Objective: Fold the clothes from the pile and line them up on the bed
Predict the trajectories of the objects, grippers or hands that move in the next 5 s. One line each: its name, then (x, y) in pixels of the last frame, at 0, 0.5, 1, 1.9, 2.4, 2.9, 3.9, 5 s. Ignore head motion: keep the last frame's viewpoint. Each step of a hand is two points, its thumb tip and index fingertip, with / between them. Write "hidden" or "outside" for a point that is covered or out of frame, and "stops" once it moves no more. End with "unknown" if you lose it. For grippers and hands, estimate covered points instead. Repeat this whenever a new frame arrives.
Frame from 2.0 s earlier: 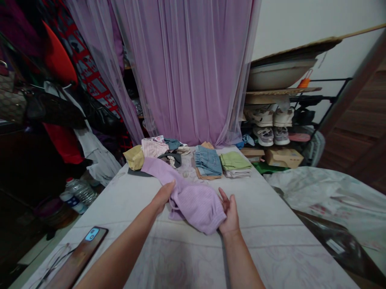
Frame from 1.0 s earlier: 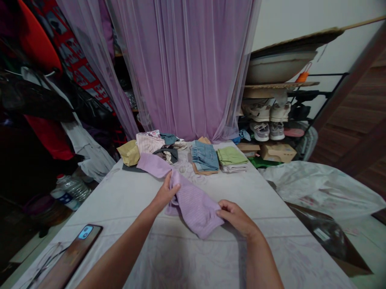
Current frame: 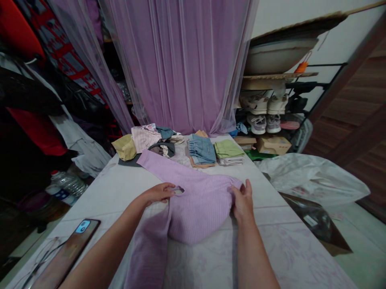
lilac ribbed pants: (194, 197) (193, 198) (195, 196) (184, 200) (189, 196) (184, 195) (184, 195) (184, 198)
left hand: (176, 194)/(178, 189) (148, 167)/(145, 160) (139, 159)/(137, 159) (167, 210)/(164, 210) (168, 209)/(166, 206) (151, 210)/(157, 205) (133, 212)/(147, 204) (144, 215)/(140, 222)
right hand: (232, 185)/(248, 180) (224, 187)/(231, 176) (228, 184)/(242, 177) (214, 188)/(223, 176) (235, 194)/(240, 184) (230, 204)/(230, 196) (234, 219)/(224, 208) (222, 212)/(222, 217)

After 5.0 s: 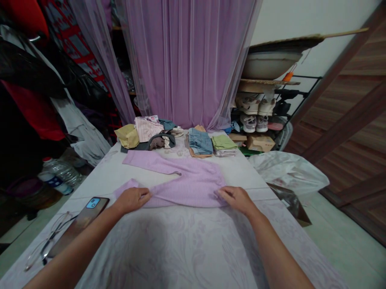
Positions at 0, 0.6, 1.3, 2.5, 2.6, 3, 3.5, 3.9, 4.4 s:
left hand: (150, 193)/(146, 200) (179, 185)/(183, 176) (179, 183)/(179, 175) (165, 169)/(165, 172) (156, 163)/(157, 164) (132, 159)/(124, 164) (125, 160)/(121, 161) (139, 177)/(136, 169) (136, 200)/(140, 196)
right hand: (218, 190)/(217, 195) (216, 162)/(218, 161) (221, 174)/(225, 168) (204, 187)/(205, 179) (204, 188)/(205, 180) (218, 163)/(223, 163) (213, 159)/(216, 159) (201, 177)/(198, 177) (209, 195)/(205, 194)

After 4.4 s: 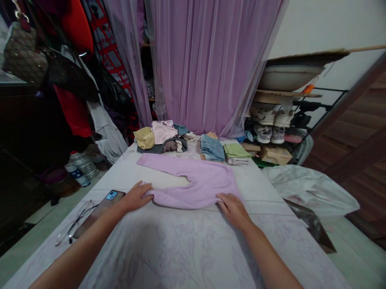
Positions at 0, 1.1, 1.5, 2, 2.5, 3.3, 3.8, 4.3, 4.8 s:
lilac ribbed pants: (193, 184) (195, 189) (203, 192) (201, 190) (194, 190) (192, 199) (191, 198) (194, 197) (196, 196)
left hand: (150, 197)/(153, 194) (186, 184)/(189, 184) (204, 195)/(204, 185) (204, 199)/(204, 188) (191, 185)/(189, 176) (155, 166)/(155, 162) (153, 161)/(150, 158) (161, 162)/(160, 157) (159, 163)/(158, 157)
right hand: (220, 202)/(216, 200) (229, 216)/(220, 215) (237, 175)/(238, 173) (230, 171)/(234, 168) (211, 177)/(214, 170) (185, 184)/(185, 179) (189, 180)/(190, 186) (190, 174)/(191, 167) (205, 172)/(206, 167)

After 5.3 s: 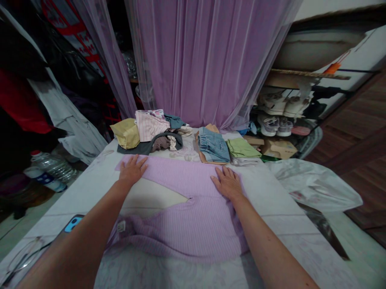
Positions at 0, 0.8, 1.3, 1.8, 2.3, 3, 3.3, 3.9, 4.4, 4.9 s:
lilac ribbed pants: (194, 206) (190, 207) (193, 210) (196, 207) (199, 208) (189, 176) (189, 176) (194, 208) (187, 211) (190, 213)
left hand: (146, 164)/(146, 157) (124, 222)/(126, 214) (114, 214)/(115, 208) (114, 232)/(127, 218) (99, 230)/(105, 226) (135, 163)/(140, 158) (132, 157)/(131, 157) (114, 187)/(116, 188) (173, 194)/(174, 187) (186, 197)/(187, 189)
right hand: (213, 176)/(216, 167) (230, 221)/(224, 215) (237, 226)/(228, 220) (252, 235)/(239, 225) (259, 224)/(249, 215) (227, 174)/(230, 170) (236, 173)/(237, 173) (264, 184)/(257, 174) (252, 200)/(254, 207) (256, 201)/(254, 199)

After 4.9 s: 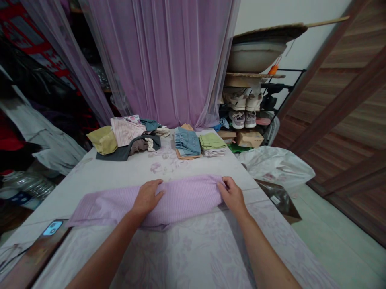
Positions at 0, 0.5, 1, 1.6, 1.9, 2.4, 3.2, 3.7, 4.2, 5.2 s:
lilac ribbed pants: (165, 202) (162, 201) (159, 200) (158, 198) (158, 197) (159, 201) (157, 199) (159, 201) (157, 201) (155, 203)
left hand: (162, 189)/(163, 183) (158, 192)/(159, 187) (167, 225)/(167, 227) (175, 219)/(172, 207) (176, 217)/(175, 217) (173, 235)/(177, 237) (184, 220)/(186, 205) (192, 205)/(193, 193) (194, 208)/(194, 194) (192, 207)/(192, 191)
right hand: (218, 183)/(219, 182) (217, 185)/(219, 175) (218, 185)/(219, 175) (218, 185)/(218, 177) (218, 185)/(219, 177) (221, 186)/(222, 178) (223, 193)/(224, 191) (222, 192)/(223, 193) (225, 192)/(222, 186) (214, 185)/(216, 182)

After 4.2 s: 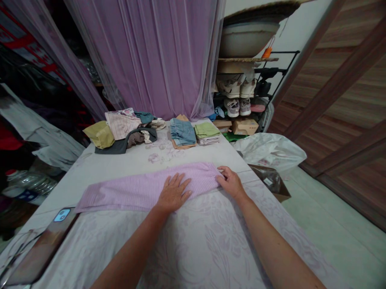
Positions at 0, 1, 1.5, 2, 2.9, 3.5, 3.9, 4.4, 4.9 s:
left hand: (190, 192)/(190, 180) (188, 191)/(188, 178) (204, 179)/(206, 174) (206, 180)/(206, 178) (207, 176)/(207, 173) (199, 173)/(200, 165) (203, 172)/(204, 171) (209, 173)/(211, 173) (207, 171)/(209, 163)
right hand: (218, 177)/(216, 171) (208, 171)/(210, 168) (210, 181)/(209, 173) (213, 174)/(210, 172) (211, 176)/(209, 170) (211, 174)/(211, 169) (211, 175)/(211, 169) (212, 174)/(212, 167) (212, 172)/(212, 166)

